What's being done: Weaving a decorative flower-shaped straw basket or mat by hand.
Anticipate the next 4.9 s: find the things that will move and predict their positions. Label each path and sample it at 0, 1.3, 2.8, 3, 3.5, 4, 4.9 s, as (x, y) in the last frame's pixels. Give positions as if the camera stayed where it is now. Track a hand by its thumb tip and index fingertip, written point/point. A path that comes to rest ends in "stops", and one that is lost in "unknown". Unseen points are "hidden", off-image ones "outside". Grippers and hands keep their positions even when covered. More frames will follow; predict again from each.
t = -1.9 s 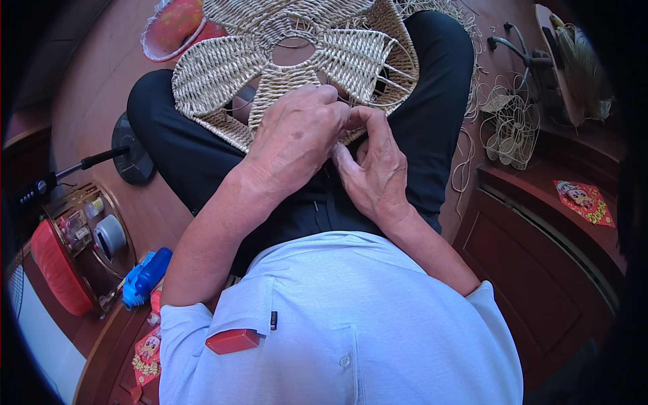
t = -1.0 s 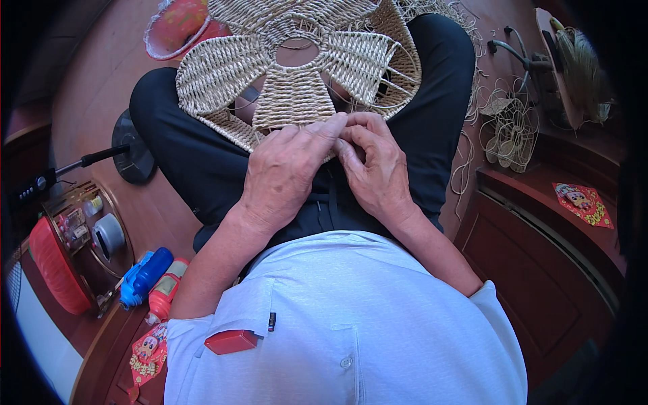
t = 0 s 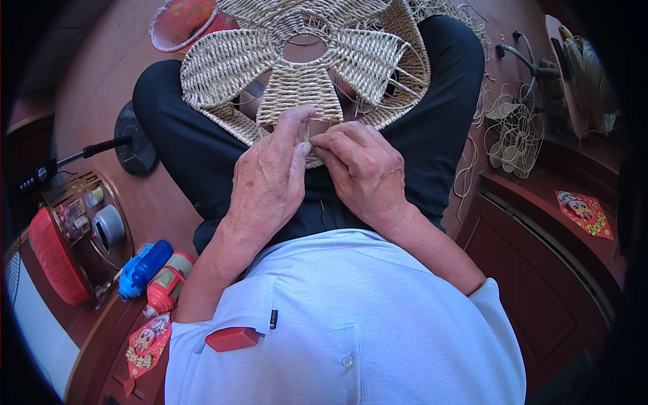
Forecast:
left hand: (301, 147)/(313, 110) (282, 141)/(281, 136) (285, 136)/(274, 89) (285, 134)/(270, 85) (283, 137)/(270, 91) (283, 146)/(286, 94) (282, 143)/(286, 102)
right hand: (325, 150)/(324, 142) (312, 143)/(315, 138) (302, 138)/(309, 137) (299, 139)/(308, 139) (298, 142)/(307, 138) (300, 140)/(306, 138) (304, 163)/(303, 152)

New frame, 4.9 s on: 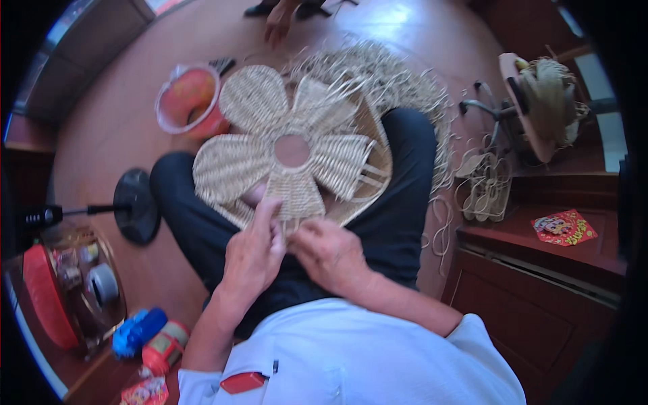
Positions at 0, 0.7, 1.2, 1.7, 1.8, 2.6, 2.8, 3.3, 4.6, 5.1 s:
woven straw basket with flower-shaped top: (292, 151) (304, 138) (302, 149) (286, 151) stops
red-handled scissors: hidden (228, 257) hidden hidden hidden (159, 73) (186, 39) hidden hidden hidden
length of twisted straw cord: hidden hidden hidden hidden hidden hidden hidden hidden (296, 199) (261, 229)
left hand: (277, 232)/(279, 199) (218, 248)/(219, 247) (230, 254)/(223, 252) (215, 245)/(210, 244) (207, 238)/(202, 236) (164, 90)/(163, 84) (190, 57)/(187, 53) (198, 15)/(196, 4) (217, 214)/(217, 209) (137, 239)/(136, 236)
right hand: (295, 248)/(294, 239) (344, 207)/(343, 199) (357, 185)/(355, 176) (353, 187)/(354, 179) (355, 187)/(356, 180) (345, 202)/(347, 195) (343, 204)/(346, 197) (345, 203)/(346, 197) (391, 160)/(375, 173) (396, 178)/(376, 193)

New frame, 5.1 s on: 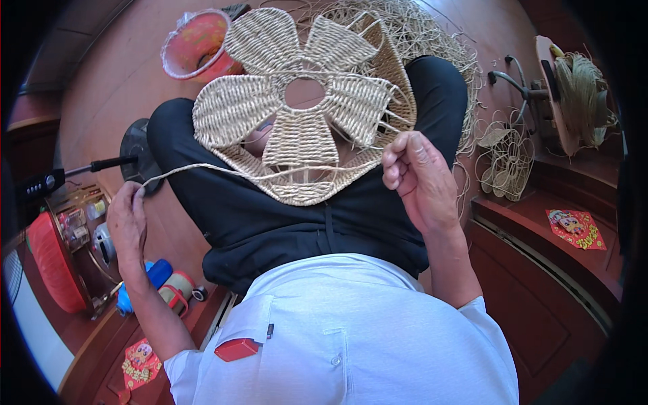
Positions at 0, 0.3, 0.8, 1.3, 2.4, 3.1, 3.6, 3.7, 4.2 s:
length of twisted straw cord: (268, 176) (293, 214) (252, 184) (260, 173) (207, 235) (218, 237) (228, 242) stops
left hand: (138, 190)/(137, 187) (256, 212)/(258, 180) (240, 186)/(242, 181) (253, 176)/(255, 164) (276, 186)/(283, 135) (286, 176)/(274, 126) (288, 179)/(276, 146) stops
right hand: (423, 133)/(399, 146) (363, 166)/(342, 190) (336, 166)/(331, 175) (324, 175)/(326, 178) (316, 180)/(314, 171) (301, 170)/(307, 162) (307, 167)/(309, 161) (308, 168)/(309, 161) (306, 179)/(305, 171)

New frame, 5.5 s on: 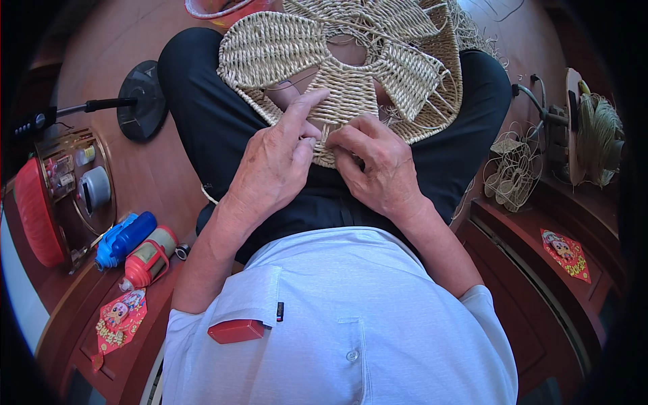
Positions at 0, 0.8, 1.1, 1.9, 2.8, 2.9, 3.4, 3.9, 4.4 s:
length of twisted straw cord: (210, 196) (263, 121) (233, 121) (224, 100) (225, 105) (224, 105) (224, 105) (226, 110) (228, 105)
left hand: (305, 140)/(319, 93) (238, 107)/(249, 74) (279, 140)/(289, 102) (281, 141)/(306, 91) (285, 128)/(303, 96) (286, 124)/(302, 93) (291, 132)/(303, 107) (291, 124)/(296, 95) (278, 128)/(296, 90)
right hand: (341, 151)/(337, 143) (303, 141)/(313, 138) (301, 139)/(315, 141) (300, 140)/(311, 139) (301, 136)/(317, 139) (301, 137)/(317, 139) (304, 138)/(321, 137) (309, 137)/(312, 126) (318, 139)/(320, 131)

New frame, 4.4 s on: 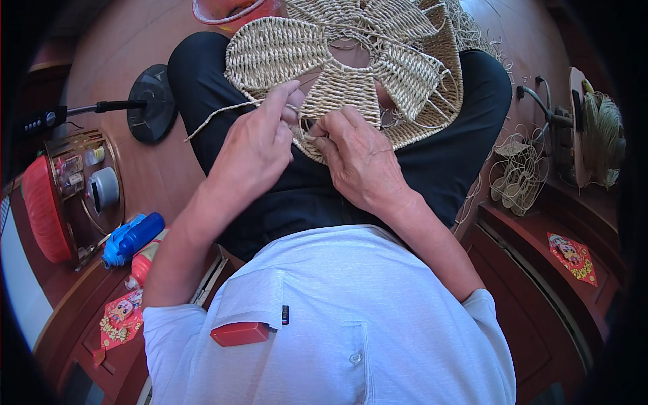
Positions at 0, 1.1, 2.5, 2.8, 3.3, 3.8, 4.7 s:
length of twisted straw cord: (235, 106) (140, 133) (225, 96) (224, 97) (210, 116) (260, 153) (186, 162)
left hand: (283, 129)/(300, 92) (87, 128)/(100, 125) (292, 123)/(301, 92) (296, 97)/(305, 107) (286, 106)/(301, 88) (160, 125)/(188, 96) (294, 168)/(308, 106)
right hand: (321, 139)/(324, 132) (302, 138)/(314, 137) (306, 135)/(316, 130) (319, 138)/(318, 124) (313, 148)/(332, 148) (452, 143)/(440, 180) (359, 153)/(361, 156)

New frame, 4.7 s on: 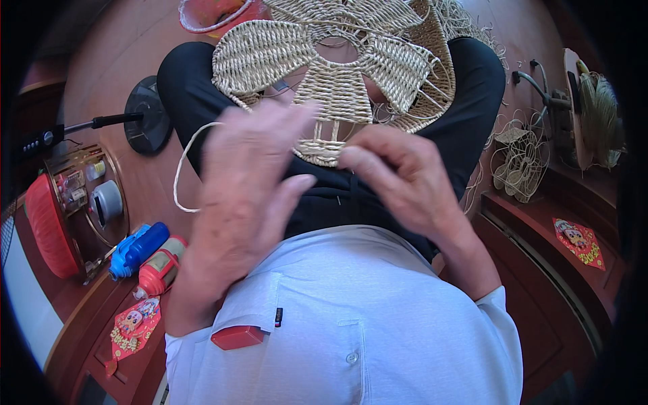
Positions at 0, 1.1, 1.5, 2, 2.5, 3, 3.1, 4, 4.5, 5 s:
length of twisted straw cord: (179, 172) (261, 217) (255, 232) (453, 145) (536, 183) (408, 161) (408, 160) (459, 110) (451, 129) (456, 147)
left hand: (286, 170)/(294, 108) (293, 136)/(290, 133) (294, 130)/(291, 124) (365, 149)/(363, 140) (459, 164)/(468, 150) (305, 141)/(315, 133) (307, 141)/(317, 135) (366, 141)/(352, 141) (360, 142)/(352, 137) (343, 146)/(344, 133)
right hand: (351, 151)/(354, 154) (347, 139)/(336, 102) (352, 137)/(338, 101) (550, 154)/(554, 133) (439, 156)/(409, 159) (453, 131)/(429, 171) (456, 129)/(432, 168) (417, 148)/(427, 133) (384, 149)/(381, 104) (378, 155)/(368, 102)

